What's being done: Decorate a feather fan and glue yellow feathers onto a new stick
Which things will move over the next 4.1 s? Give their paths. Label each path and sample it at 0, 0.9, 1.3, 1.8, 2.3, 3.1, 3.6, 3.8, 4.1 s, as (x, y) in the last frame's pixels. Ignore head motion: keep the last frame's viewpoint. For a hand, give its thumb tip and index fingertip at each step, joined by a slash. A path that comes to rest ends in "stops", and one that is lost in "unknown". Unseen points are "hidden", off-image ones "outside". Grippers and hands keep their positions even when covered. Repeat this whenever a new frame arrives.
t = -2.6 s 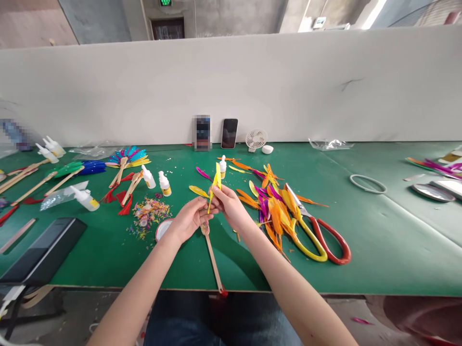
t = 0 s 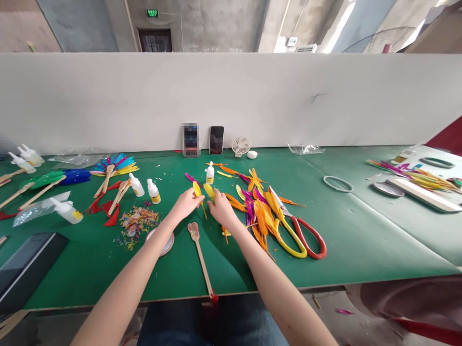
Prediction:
orange feather: hidden (225, 213) (225, 213) (225, 213) (225, 213) (225, 213) (220, 221) (221, 221) (221, 225)
left hand: (204, 196)/(200, 198) (231, 244)/(234, 234) (232, 238)/(231, 235) (225, 243)/(229, 245) (164, 204)/(162, 209) (131, 213)/(136, 210) (200, 263)/(208, 259) (215, 273)/(221, 261) (214, 274)/(218, 257)
right hand: (210, 200)/(211, 191) (256, 197)/(247, 194) (246, 193)/(239, 192) (243, 194)/(239, 195) (240, 195)/(239, 197) (233, 211)/(236, 215) (241, 200)/(241, 204) (235, 197)/(232, 193) (223, 218)/(220, 200)

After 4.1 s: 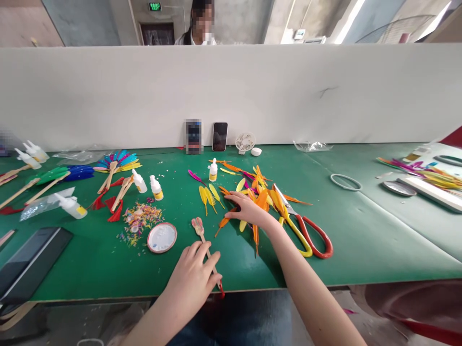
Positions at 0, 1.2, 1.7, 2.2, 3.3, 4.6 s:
wooden stick with red tassel: (209, 254) (203, 250) (202, 248) (202, 248) (199, 239) (203, 239)
bright yellow feather: (209, 196) (209, 196) (209, 196) (209, 196) (211, 199) (240, 177)
pale yellow feather: (243, 225) (243, 221) (253, 245) stops
orange feather: (224, 222) (235, 218) stops
left hand: (216, 271)/(220, 254) (203, 250)/(207, 258) (205, 258)/(213, 266) (205, 258)/(213, 268) (198, 247)/(207, 247) (204, 251)/(212, 253)
right hand: (225, 215)/(223, 197) (242, 197)/(238, 195) (248, 196)/(245, 198) (251, 192)/(247, 192) (220, 205)/(219, 206) (230, 190)/(236, 190)

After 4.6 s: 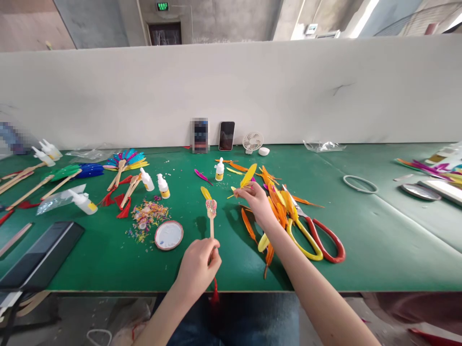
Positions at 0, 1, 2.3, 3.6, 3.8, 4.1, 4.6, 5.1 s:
wooden stick with red tassel: (212, 236) (218, 239) (219, 247) (216, 249) stops
bright yellow feather: (248, 176) (234, 187) (226, 189) stops
left hand: (211, 249)/(219, 251) (216, 253)/(226, 256) (224, 220)/(226, 222) (226, 215)/(232, 222) (228, 215)/(232, 223) (228, 215)/(232, 223) (226, 215)/(232, 223) (225, 216)/(227, 219)
right hand: (237, 189)/(244, 189) (225, 198)/(229, 203) (221, 204)/(223, 206) (220, 206)/(222, 208) stops

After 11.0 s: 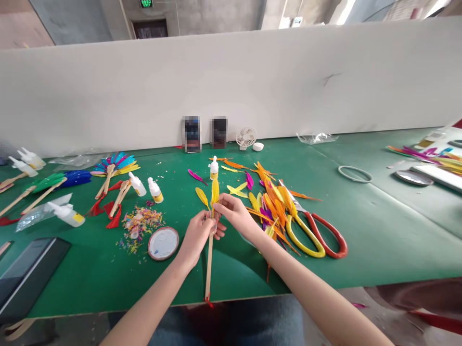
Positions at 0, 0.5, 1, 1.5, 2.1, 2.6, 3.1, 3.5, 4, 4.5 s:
wooden stick with red tassel: (210, 257) (208, 255) (209, 258) (208, 258) (209, 258) (209, 259) (208, 258) (208, 257) (200, 246) (200, 245)
bright yellow feather: (215, 192) (216, 190) (217, 190) (216, 192) (215, 193) (216, 193) (215, 193) (210, 193) (185, 189) (187, 189)
left hand: (216, 220)/(218, 221) (216, 219)/(218, 221) (217, 219)/(217, 222) (216, 219)/(217, 223) (215, 223)/(218, 222) (217, 222)/(218, 224) (216, 221)/(217, 224) (214, 217)/(213, 220) (194, 205)/(198, 209) (192, 202)/(200, 210)

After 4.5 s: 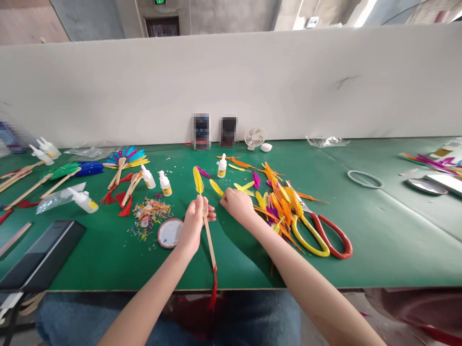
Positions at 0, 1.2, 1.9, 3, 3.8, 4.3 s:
bright yellow feather: (217, 188) (224, 177) (222, 179) stops
left hand: (203, 193)/(208, 202) (209, 200)/(212, 203) (211, 205)/(211, 206) (212, 206)/(212, 207) (209, 201)/(213, 205) (211, 206)/(211, 207)
right hand: (226, 197)/(225, 199) (214, 191)/(218, 196) (212, 193)/(215, 196) (209, 199)/(212, 199) (208, 199)/(215, 200) (208, 200)/(215, 201)

